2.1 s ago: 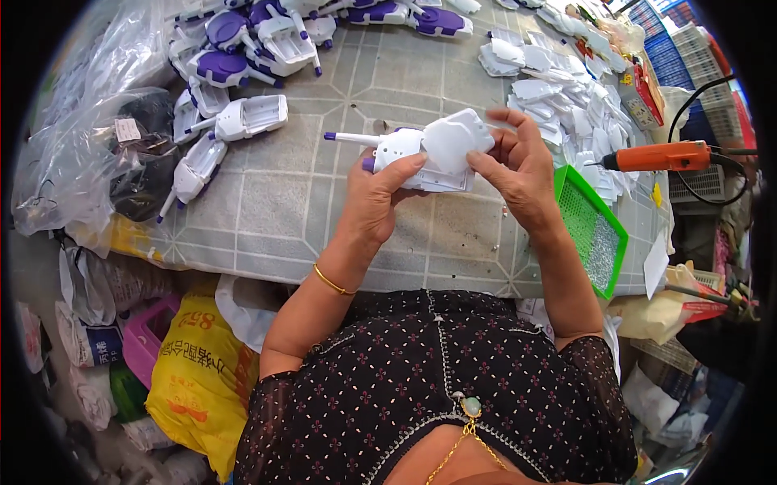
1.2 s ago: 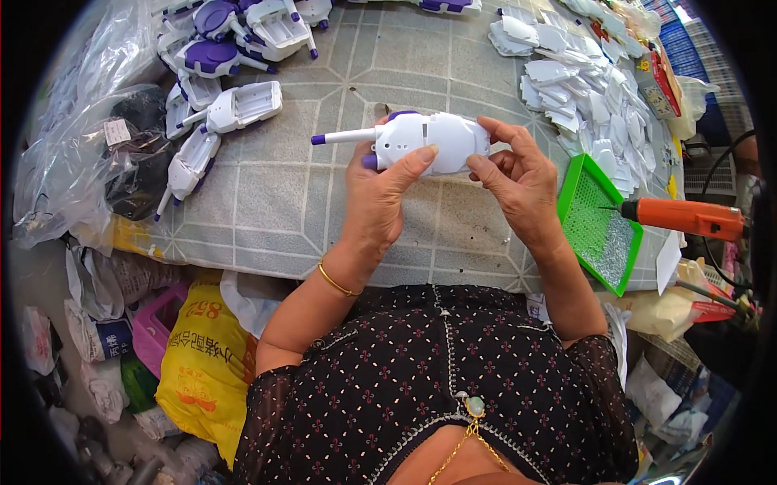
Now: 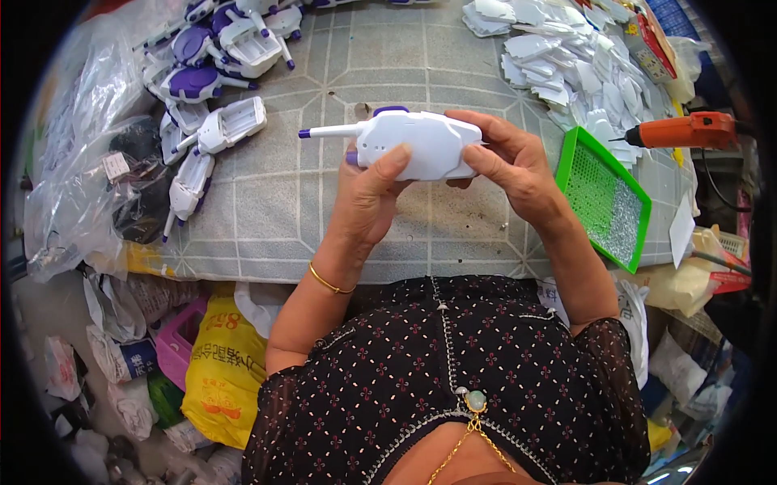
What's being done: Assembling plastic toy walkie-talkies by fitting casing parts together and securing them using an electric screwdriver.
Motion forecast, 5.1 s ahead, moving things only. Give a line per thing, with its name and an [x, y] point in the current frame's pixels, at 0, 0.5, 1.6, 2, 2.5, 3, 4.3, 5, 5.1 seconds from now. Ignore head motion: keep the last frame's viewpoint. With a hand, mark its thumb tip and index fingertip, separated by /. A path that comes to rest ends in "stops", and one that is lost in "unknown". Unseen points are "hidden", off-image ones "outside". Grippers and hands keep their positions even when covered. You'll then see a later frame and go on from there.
white and purple toy walkie-talkie: [413, 144] [451, 186] [476, 190] stops
white plastic battery cover: [442, 144] [473, 183] [492, 187] stops
orange electric screwdriver: [684, 131] [684, 131] [686, 153] [675, 142] [673, 148] [672, 150] [650, 175] [645, 173] [645, 171]
left hand: [407, 151]/[395, 117] [459, 213]/[478, 155] [482, 212]/[489, 163] [481, 212]/[489, 163] [478, 209]/[486, 161] [479, 210]/[487, 160] [483, 211]/[491, 161] stops
right hand: [469, 146]/[451, 114] [495, 181]/[476, 159] [647, 119]/[647, 132] [637, 113]/[638, 122] [639, 120]/[640, 128] [637, 126]/[639, 134] [621, 164]/[613, 150] [598, 153]/[597, 159] [595, 155]/[594, 159]

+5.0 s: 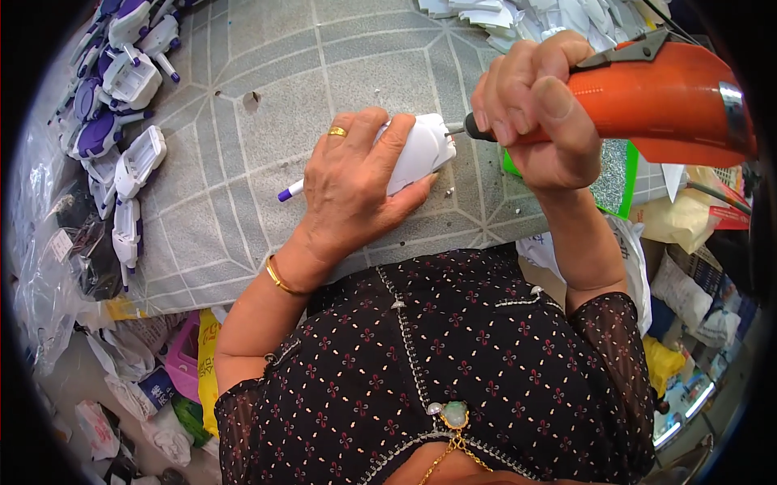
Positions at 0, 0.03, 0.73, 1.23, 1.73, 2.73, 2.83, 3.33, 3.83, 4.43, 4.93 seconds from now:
white and purple toy walkie-talkie: [399, 158] [400, 158] [349, 169] [241, 344] hidden hidden hidden hidden hidden hidden hidden
white plastic battery cover: [421, 147] [422, 147] [379, 151] [243, 335] hidden hidden hidden hidden hidden hidden hidden
orange electric screwdriver: [631, 103] [632, 101] [611, 79] outside hidden hidden hidden hidden hidden hidden hidden
white and purple toy walkie-talkie: [131, 78] [131, 78] [131, 78] [131, 78] [132, 68] [381, 180] [383, 182] [372, 178] [364, 170] [358, 175] [306, 203]
white plastic battery cover: hidden hidden hidden hidden hidden hidden hidden [556, 38] [419, 117] [410, 133] [439, 125]
left hand: [420, 179]/[413, 120] [419, 179]/[413, 120] [381, 192]/[353, 129] [257, 352]/[242, 327] [264, 284]/[255, 278] [376, 204]/[368, 133] [378, 202]/[373, 132] [389, 199]/[375, 129] [391, 191]/[358, 122] [389, 191]/[363, 123] [332, 223]/[303, 165]
right hand: [555, 85]/[555, 92] [548, 88]/[551, 94] [579, 77]/[552, 48] [343, 14]/outside [158, 62]/[169, 65] [561, 58]/[571, 38] [559, 50]/[572, 34] [550, 39]/[560, 21] [440, 102]/[433, 80] [425, 115]/[413, 97] [463, 119]/[431, 111]

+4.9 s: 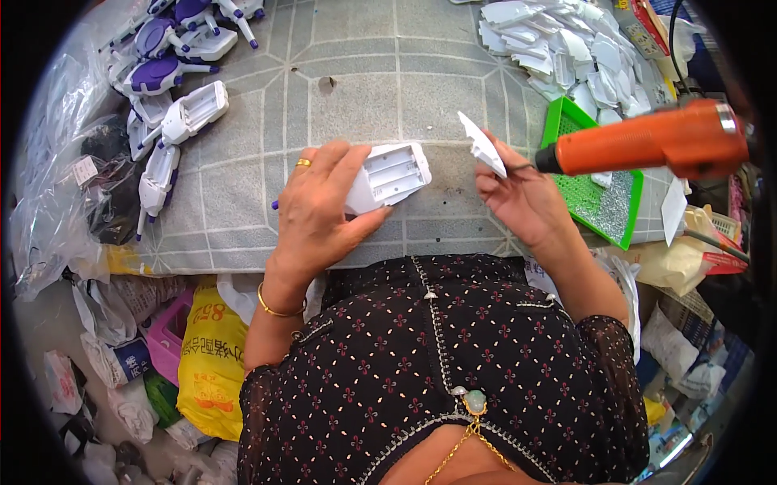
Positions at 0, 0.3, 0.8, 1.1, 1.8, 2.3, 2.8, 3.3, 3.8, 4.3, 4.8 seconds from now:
orange electric screwdriver: [643, 142] [643, 142] [643, 142] [643, 142] [643, 142] [643, 142] [643, 142] [643, 142] [712, 96] [710, 171] [694, 185]
white and purple toy walkie-talkie: [374, 181] [374, 185] [369, 181] [394, 193] [379, 196] [376, 195] [374, 193] [407, 184] [425, 197] [436, 197] [505, 199]
white plastic battery cover: [482, 144] [497, 172] [490, 202] [452, 205] [420, 179] [422, 175] [413, 181] [424, 177] [417, 176] [417, 172] [478, 173]
left hand: [379, 210]/[369, 151] [383, 217]/[365, 158] [383, 209]/[355, 153] [394, 220]/[381, 156] [407, 221]/[390, 155] [418, 212]/[392, 159] [417, 215]/[390, 157] [420, 209]/[405, 152] [410, 210]/[397, 158] [412, 205]/[401, 155] [464, 198]/[469, 153]
right hand: [502, 143]/[476, 132] [511, 180]/[482, 172] [498, 208]/[468, 195] [482, 187]/[462, 172] [440, 153]/[431, 145] [435, 184]/[422, 149] [437, 202]/[411, 153] [442, 192]/[431, 139] [657, 86]/[678, 93] [646, 112]/[647, 108] [634, 125]/[634, 131]

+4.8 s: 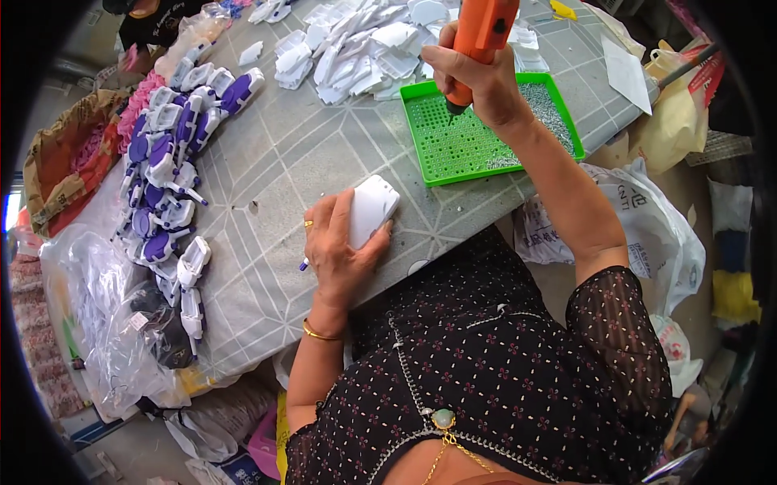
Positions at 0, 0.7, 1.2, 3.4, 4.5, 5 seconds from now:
orange electric screwdriver: [481, 36] [480, 46] [482, 42] [402, 105] [415, 108] [374, 120]
right hand: [425, 57]/[439, 58] [441, 58]/[453, 57] [446, 47]/[458, 43] [384, 104]/[378, 108] [391, 119]/[397, 120] [360, 171]/[379, 144]

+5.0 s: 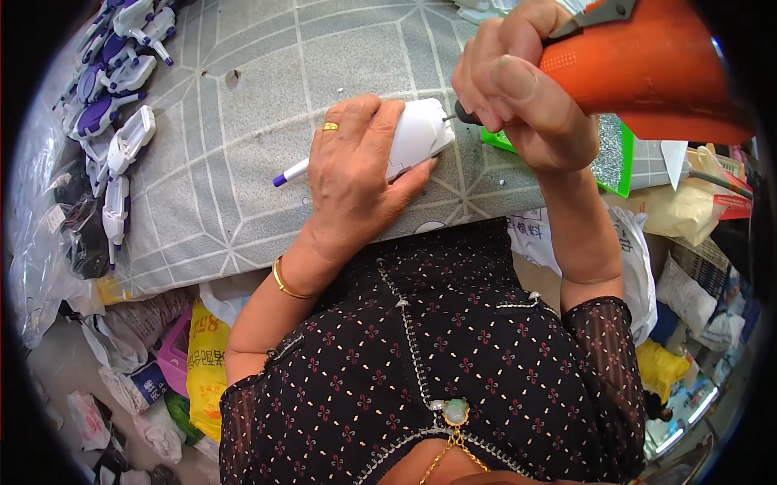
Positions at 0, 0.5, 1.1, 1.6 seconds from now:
orange electric screwdriver: [613, 67] [623, 33] hidden hidden
white and purple toy walkie-talkie: [398, 142] [405, 137] [257, 124] [205, 308]
white plastic battery cover: [420, 131] [424, 128] [270, 106] hidden
white plastic battery cover: [617, 110] [617, 110] [577, 89] [581, 91]
left hand: [424, 160]/[406, 105] [431, 154]/[404, 103] [281, 128]/[240, 105] [178, 312]/[199, 285]
right hand: [521, 100]/[546, 79] [434, 32]/[465, 42] [566, 99]/[585, 74] [577, 93]/[575, 69]

